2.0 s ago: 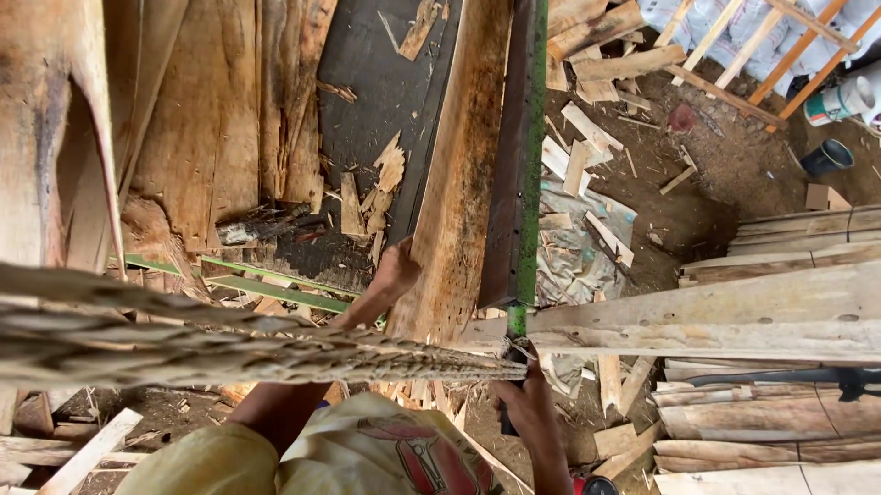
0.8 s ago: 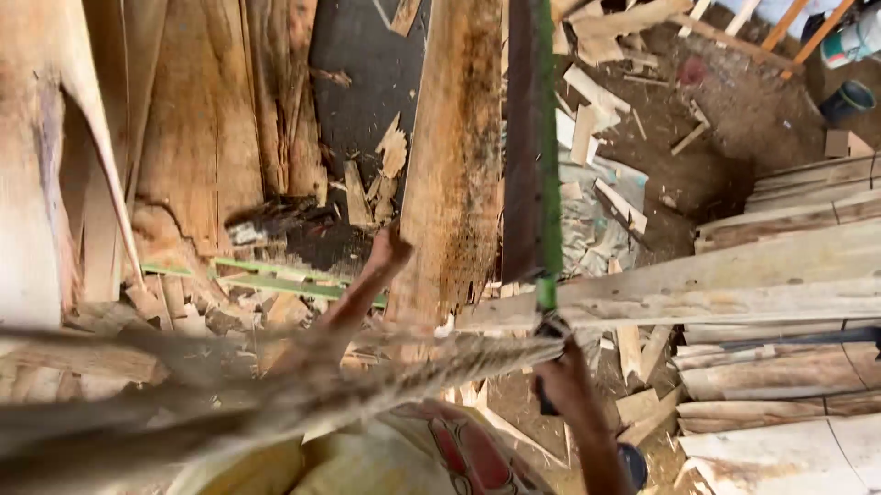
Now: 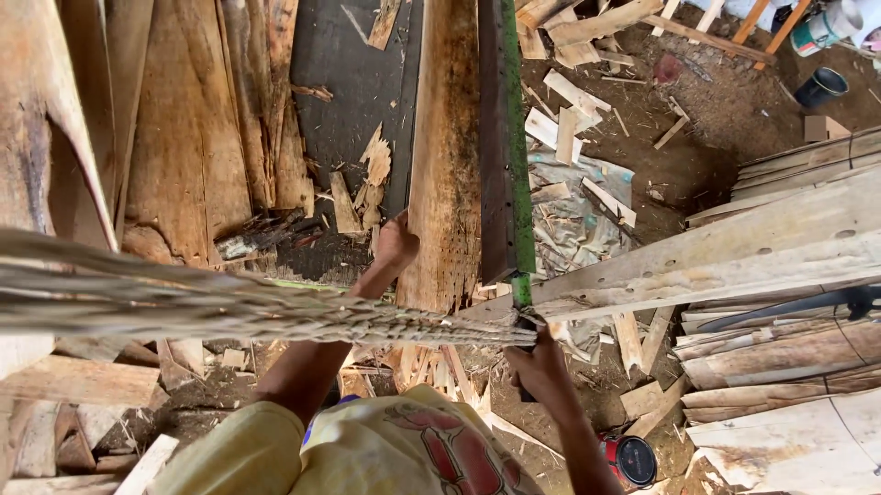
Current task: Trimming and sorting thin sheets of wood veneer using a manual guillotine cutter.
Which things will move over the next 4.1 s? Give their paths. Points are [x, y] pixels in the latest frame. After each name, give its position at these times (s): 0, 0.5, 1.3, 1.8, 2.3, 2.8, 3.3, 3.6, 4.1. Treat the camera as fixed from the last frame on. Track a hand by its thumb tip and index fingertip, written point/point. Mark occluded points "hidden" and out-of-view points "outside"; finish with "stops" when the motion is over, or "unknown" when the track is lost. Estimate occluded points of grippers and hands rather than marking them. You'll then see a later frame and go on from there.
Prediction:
narrow veneer strip: [446, 144] [450, 137] [427, 164] [428, 176] [434, 173] [438, 164] [437, 162] [419, 142] [368, 157]
green guillotine blade lever: [507, 148] [499, 147] [522, 158] [521, 159] [526, 134] stops
left hand: [403, 241]/[407, 207] [405, 247]/[405, 214] [389, 253]/[392, 242] [391, 250]/[399, 250] [358, 316]/[380, 295] [364, 274]/[386, 270] [370, 248]/[383, 234] [373, 273]/[377, 258] [389, 249]/[379, 236]
right hand: [506, 350]/[529, 320] [475, 353]/[486, 343] [527, 335]/[529, 322] [560, 339]/[530, 330] [462, 347]/[459, 338] [453, 347]/[452, 338] [448, 349]/[441, 337] [472, 308]/[475, 311] [475, 328]/[469, 324]

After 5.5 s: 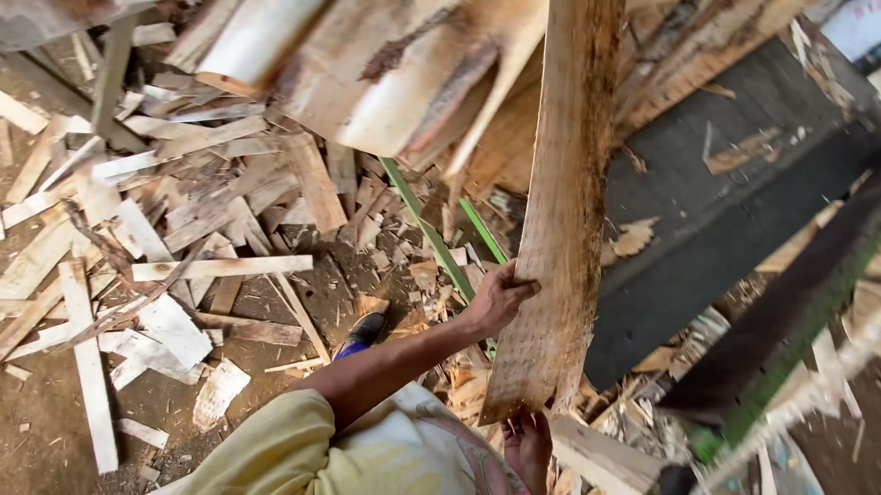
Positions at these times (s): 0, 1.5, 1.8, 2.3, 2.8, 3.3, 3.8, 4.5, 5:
narrow veneer strip: [567, 179] [656, 265] [799, 375] outside [840, 101] [840, 101] [840, 101] hidden hidden
left hand: [529, 281]/[536, 269] [586, 230]/[594, 217] [727, 258]/[743, 242] [686, 280]/[706, 256] [373, 163]/[367, 132] [375, 187]/[371, 159] [393, 197]/[397, 164] [416, 195]/[424, 169] [426, 203]/[422, 160]
right hand: [525, 411]/[526, 404] outside [594, 484]/outside [779, 412]/[790, 428] [447, 311]/[451, 296] [426, 318]/[426, 309] [465, 236]/[460, 233] [442, 166]/[483, 153] [492, 176]/[484, 150]

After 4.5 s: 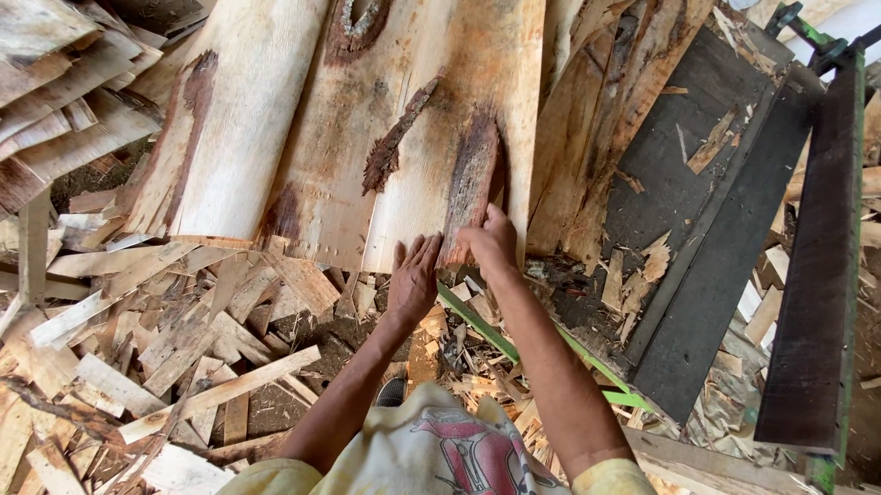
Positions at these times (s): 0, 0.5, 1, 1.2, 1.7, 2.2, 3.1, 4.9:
short dark bark piece: [396, 135] [396, 135] [396, 135] [396, 135] [396, 135] [418, 136] [509, 151] hidden
left hand: [441, 262]/[440, 234] [464, 274]/[441, 229] [466, 258]/[449, 230] [450, 249]/[442, 225] [404, 178]/[388, 153] [405, 185]/[403, 174] [469, 193]/[467, 188] [534, 113]/[533, 119]
right hand: [461, 229]/[494, 204] [650, 302]/[642, 283] unknown

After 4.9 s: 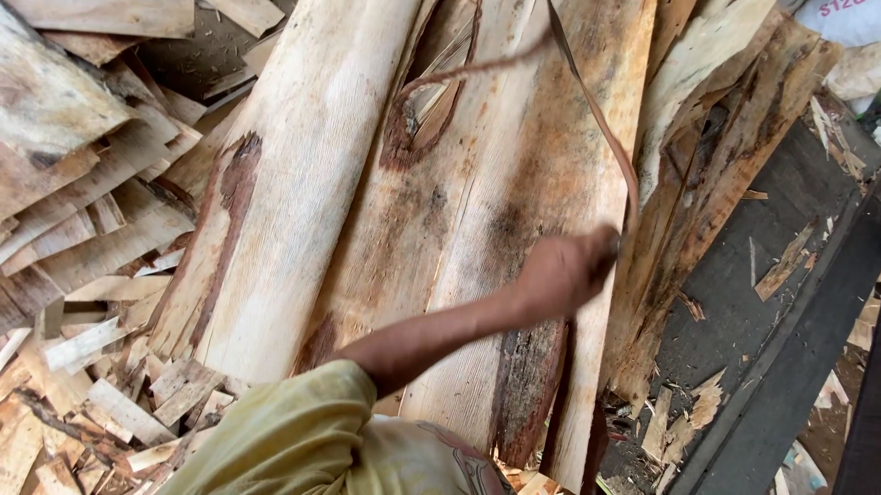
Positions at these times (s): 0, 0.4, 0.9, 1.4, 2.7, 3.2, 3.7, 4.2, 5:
large knotted veneer sheet: [447, 199] [447, 199] [447, 199] [447, 199] [447, 199] [447, 199] [447, 199] [447, 199] [442, 219]
long thin bark strip: [626, 179] [566, 313] [513, 326] [537, 328] hidden hidden hidden hidden hidden
left hand: [610, 250]/[606, 253] [540, 459]/[543, 435] [492, 268]/[494, 273] [481, 234]/[486, 233] [504, 353]/[508, 305] [502, 374]/[503, 300] [489, 376]/[504, 309] [496, 386]/[502, 306] [483, 356]/[478, 297]

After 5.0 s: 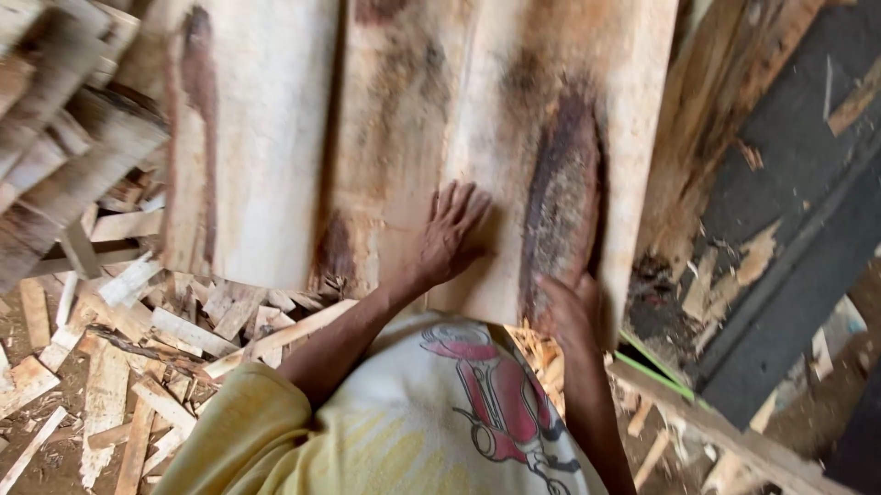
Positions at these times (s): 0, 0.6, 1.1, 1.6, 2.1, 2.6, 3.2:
large knotted veneer sheet: [420, 89] [435, 70] [458, 76] [446, 61] [404, 35] [419, 70] [402, 68]
bark-edged veneer piece: hidden hidden [223, 39] [169, 129] [146, 121] [116, 137] [91, 117]
left hand: [491, 256]/[483, 192] [324, 150]/[301, 116] [194, 116]/[185, 60] [108, 158]/[76, 117] [109, 164]/[109, 139] [83, 198]/[88, 181] [47, 206]/[61, 193]
right hand: [541, 275]/[574, 271] [547, 288]/[595, 287] [556, 288]/[603, 281] [613, 320]/[622, 309] [646, 274]/[669, 247] [561, 205]/[615, 177] [311, 143]/[338, 85]

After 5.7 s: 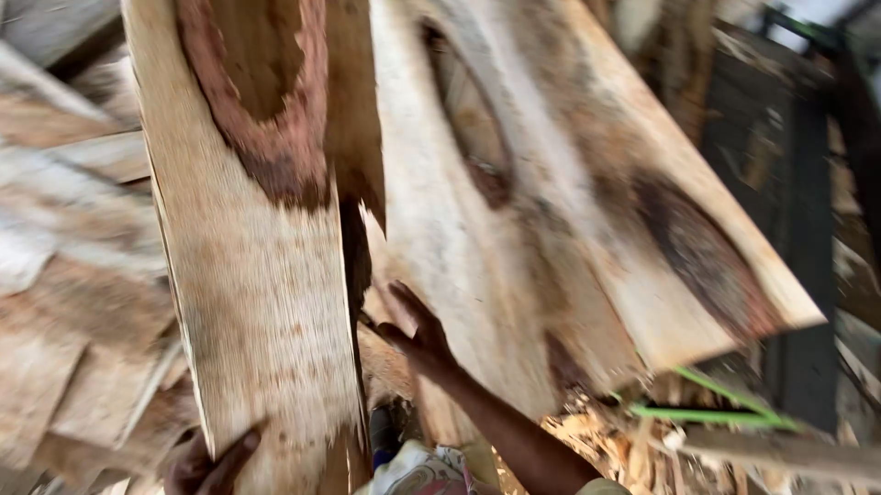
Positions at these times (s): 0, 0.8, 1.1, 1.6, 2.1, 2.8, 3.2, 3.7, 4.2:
large knotted veneer sheet: [537, 206] [682, 441] [635, 338] [487, 177] outside stops
bark-edged veneer piece: hidden [633, 326] [648, 336] [710, 325] [730, 325] [748, 363] [776, 374] [812, 375] [847, 387]
right hand: [380, 328]/[393, 286] [694, 476]/[698, 445] [743, 490]/[729, 441] outside/[838, 452] [736, 487]/[736, 467] outside outside/[729, 482] outside/[767, 485] outside

